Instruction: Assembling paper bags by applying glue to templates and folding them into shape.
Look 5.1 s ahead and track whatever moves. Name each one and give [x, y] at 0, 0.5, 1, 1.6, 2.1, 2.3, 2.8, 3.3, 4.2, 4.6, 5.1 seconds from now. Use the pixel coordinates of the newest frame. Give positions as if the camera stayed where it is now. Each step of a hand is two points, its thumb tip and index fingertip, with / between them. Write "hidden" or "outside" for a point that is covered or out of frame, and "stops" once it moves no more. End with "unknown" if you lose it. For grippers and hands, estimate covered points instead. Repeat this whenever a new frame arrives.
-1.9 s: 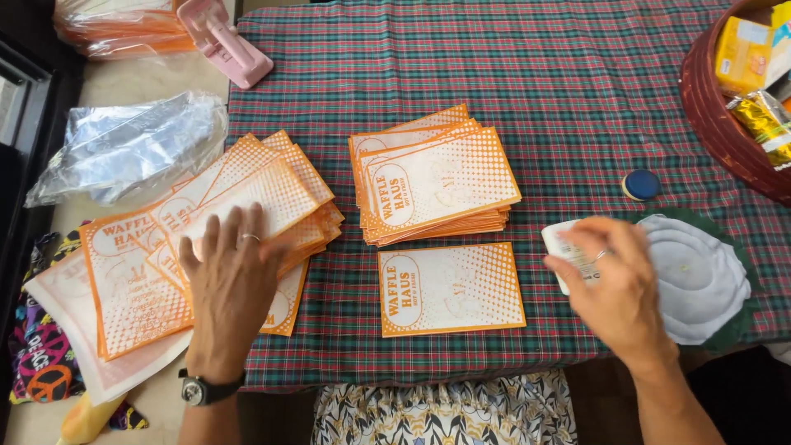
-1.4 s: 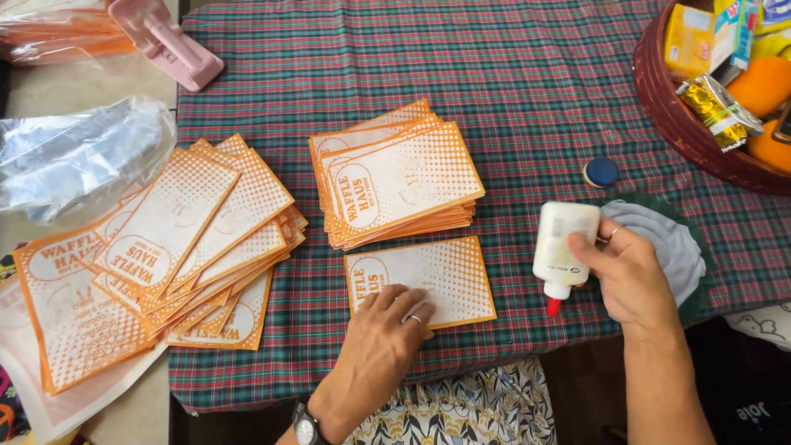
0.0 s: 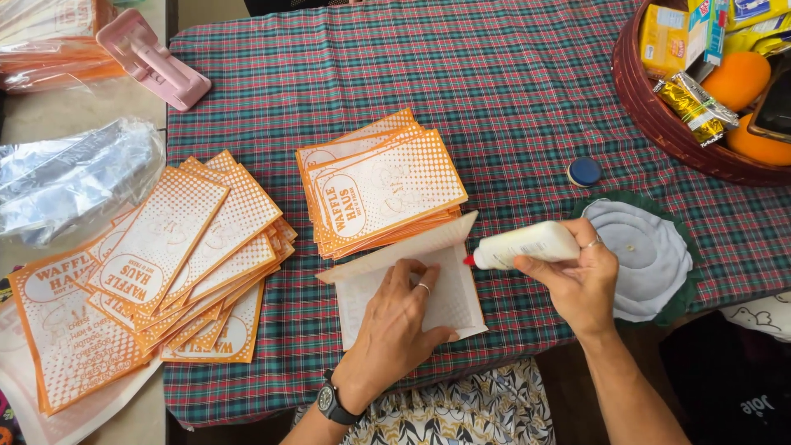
white glue bottle with red tip: [524, 247] [539, 287] [540, 294] [531, 308] [384, 343] [396, 337] [520, 269] [487, 274] stops
orange and white paper bag: [410, 287] [409, 290] [407, 291] [404, 273] [400, 262] [396, 261] [403, 293] [402, 293] [408, 293] [409, 295] [396, 293]
left hand: [453, 335]/[435, 268] [456, 353]/[436, 270] [453, 343]/[435, 271] [425, 323]/[436, 271] [418, 266]/[421, 298] [413, 270]/[426, 287] [413, 382]/[402, 382] [374, 349]/[382, 330] [403, 345]/[385, 335] [400, 288]/[411, 279] [452, 349]/[389, 260]
right hand: [516, 260]/[544, 238] [531, 303]/[555, 281] [538, 311]/[554, 283] [531, 324]/[557, 298] [407, 354]/[422, 322] [427, 348]/[443, 315] [532, 259]/[532, 211] [467, 330]/[459, 321] [476, 326]/[455, 254] [474, 328]/[451, 254] [427, 220]/[417, 193]

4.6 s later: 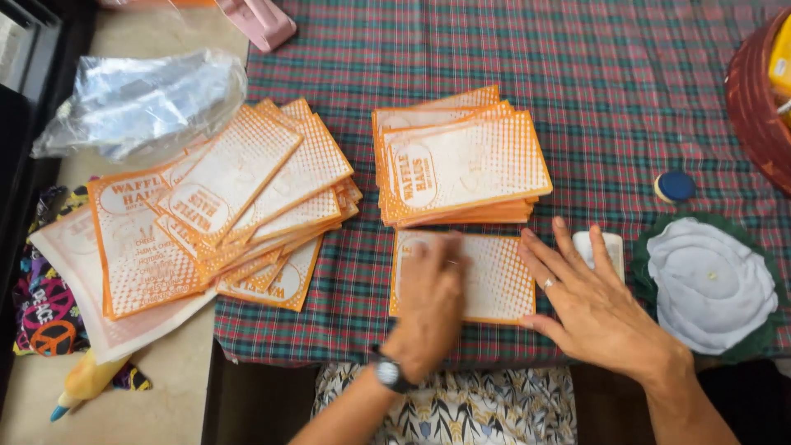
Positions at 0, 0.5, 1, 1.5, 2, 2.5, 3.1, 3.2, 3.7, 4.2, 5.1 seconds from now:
white glue bottle with red tip: [601, 256] [601, 256] [601, 256] [606, 265] [670, 265] [639, 263] [629, 275] [629, 287] [641, 308] [619, 305] [632, 271]
orange and white paper bag: [465, 277] [464, 271] [289, 219] [276, 178] stops
orange and white paper bag: [467, 164] [463, 153] [474, 252] [474, 269] [482, 263] [473, 263] [466, 260] [468, 269] [475, 263] [470, 258] [477, 259]
left hand: [452, 268]/[464, 261] [506, 338]/[457, 237] [217, 246]/[245, 187] [466, 318]/[467, 281] [466, 255]/[459, 259] [493, 286]/[505, 266] [504, 318]/[490, 232] [504, 323]/[492, 236] [510, 329]/[505, 238] [486, 300]/[487, 252] [494, 317]/[496, 310]
right hand: [522, 323]/[518, 243] [503, 203]/[500, 173] [521, 298]/[498, 280] [583, 278]/[606, 236] [657, 282]/[682, 256] [602, 278]/[630, 263] [596, 292]/[624, 276] [595, 304]/[625, 287] [609, 326]/[631, 306] [590, 322]/[620, 303] [642, 274]/[674, 240]

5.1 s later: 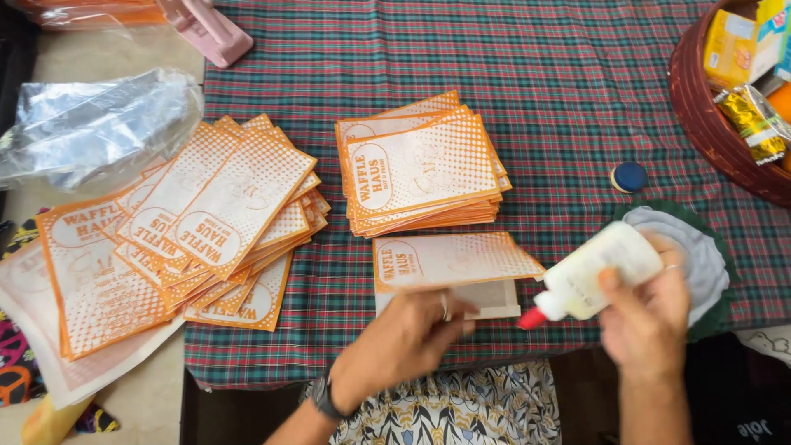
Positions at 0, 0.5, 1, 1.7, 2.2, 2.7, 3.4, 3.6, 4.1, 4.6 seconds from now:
white glue bottle with red tip: [598, 272] [571, 269] [571, 269] [571, 269] [571, 269] [571, 269] [569, 277] [609, 271] [595, 272] [581, 249]
orange and white paper bag: [451, 269] [447, 278] [443, 277] [445, 277] [441, 287] [419, 364] [247, 209] stops
orange and white paper bag: [421, 164] [421, 164] [421, 164] [421, 164] [421, 164] [446, 224] [449, 284] [450, 281] [454, 280] [443, 282]
left hand: [472, 326]/[474, 318] [401, 331]/[420, 312] [402, 328]/[419, 311] [474, 268]/[469, 230] [401, 275]/[367, 258] [398, 361]/[406, 330] [452, 339]/[443, 300] [446, 330]/[441, 293] [460, 315]/[470, 304] [486, 320]/[470, 254]
right hand: [611, 271]/[638, 236] [543, 296]/[540, 291] [504, 322]/[500, 318] [503, 319]/[499, 240] [497, 276]/[514, 243] [511, 243]/[475, 231] [557, 281]/[572, 251] [606, 275]/[604, 249] [587, 283]/[614, 263] [566, 254]/[596, 246]

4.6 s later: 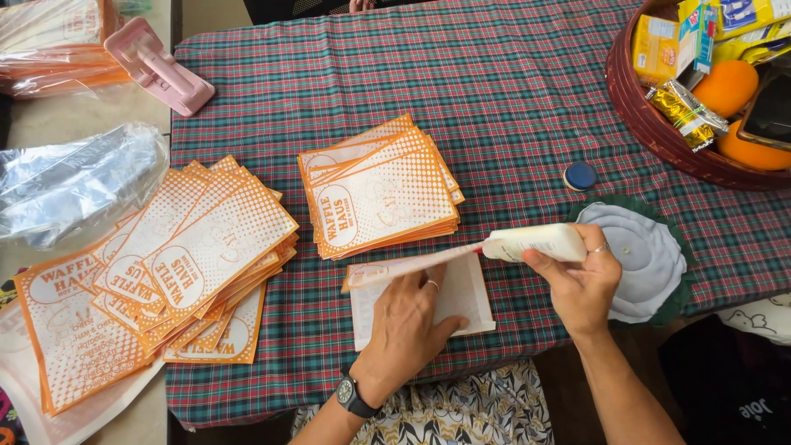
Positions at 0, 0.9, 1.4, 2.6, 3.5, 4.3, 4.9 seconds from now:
white glue bottle with red tip: [534, 245] [549, 299] [548, 290] [412, 337] [532, 273] stops
orange and white paper bag: [419, 292] [422, 296] [421, 277] [422, 274] [421, 298] stops
left hand: [463, 323]/[440, 261] [468, 352]/[445, 262] [466, 355]/[441, 254] [427, 283]/[444, 267] [376, 355]/[392, 337] [410, 364]/[397, 336] [387, 296]/[395, 257]
right hand: [528, 251]/[555, 240] [546, 310]/[568, 290] [544, 302]/[566, 281] [414, 353]/[425, 318] [508, 306]/[506, 300] [486, 328]/[461, 267] [485, 328]/[462, 256]

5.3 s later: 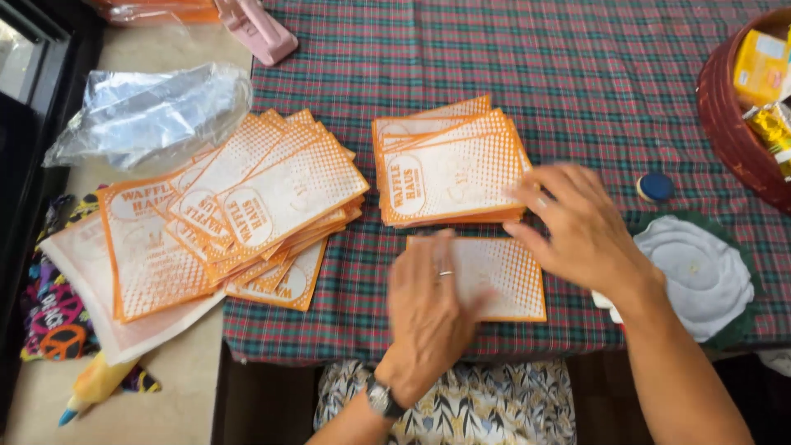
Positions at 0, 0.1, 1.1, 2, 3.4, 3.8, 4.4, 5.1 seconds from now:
white glue bottle with red tip: [606, 300] [606, 300] [606, 300] [606, 300] [593, 259] [599, 275] [609, 304] [546, 313]
orange and white paper bag: [476, 279] [481, 278] [290, 213] stops
orange and white paper bag: [454, 171] [456, 175] [463, 272] [468, 274] [466, 265] [469, 274] [466, 273] [465, 267]
left hand: [487, 295]/[450, 238] [533, 354]/[489, 247] [481, 313]/[471, 289] [488, 321]/[502, 289] [508, 334]/[499, 237] [512, 334]/[501, 238] [503, 331]/[491, 245] [491, 266]/[501, 237]
right hand: [507, 235]/[511, 202] [493, 226]/[482, 174] [541, 299]/[540, 272] [557, 291]/[528, 279] [574, 266]/[607, 247] [577, 279]/[612, 261] [589, 314]/[618, 290] [530, 327]/[560, 305]

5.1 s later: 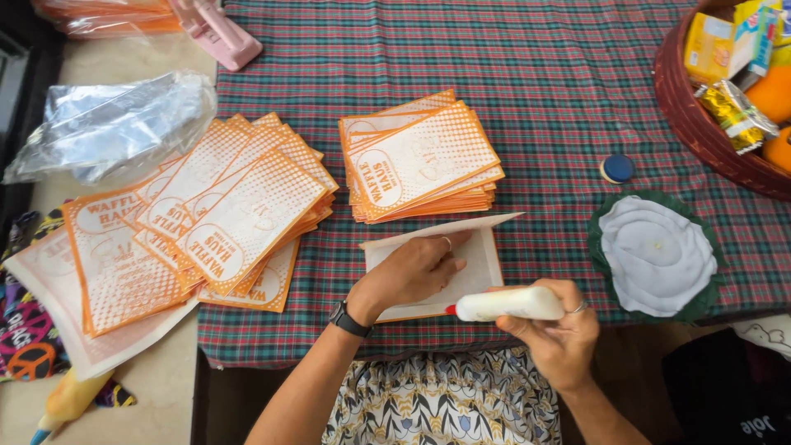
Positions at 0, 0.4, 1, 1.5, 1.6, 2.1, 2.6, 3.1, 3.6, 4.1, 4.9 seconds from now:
white glue bottle with red tip: [508, 305] [422, 314] [573, 262] [578, 264] [578, 264] [578, 264] [578, 264] [578, 264] [578, 264] [578, 264] [591, 261]
orange and white paper bag: [435, 265] [435, 254] [437, 276] [434, 278] [434, 278] [436, 279] [435, 283] [432, 283] [427, 354] [240, 208] [244, 219]
orange and white paper bag: [424, 157] [424, 157] [424, 157] [424, 157] [424, 157] [424, 157] [424, 157] [424, 157] [432, 180] [441, 275] [443, 277]
left hand: [460, 262]/[470, 232] [455, 253]/[467, 248] [405, 337]/[419, 329] [395, 332]/[408, 312] [389, 330]/[408, 308] [399, 328]/[407, 309] [466, 301]/[476, 269] [367, 273]/[355, 243] [424, 367]/[454, 324] [354, 257]/[320, 208] [441, 284]/[447, 284]
right hand: [499, 320]/[528, 296] [423, 330]/[443, 298] [580, 257]/[602, 220] [501, 321]/[491, 309] [500, 319]/[490, 307] [492, 310]/[490, 289] [495, 316]/[486, 247] [494, 318]/[479, 243] [467, 199]/[449, 184] [528, 269]/[524, 265] [586, 275]/[620, 252]

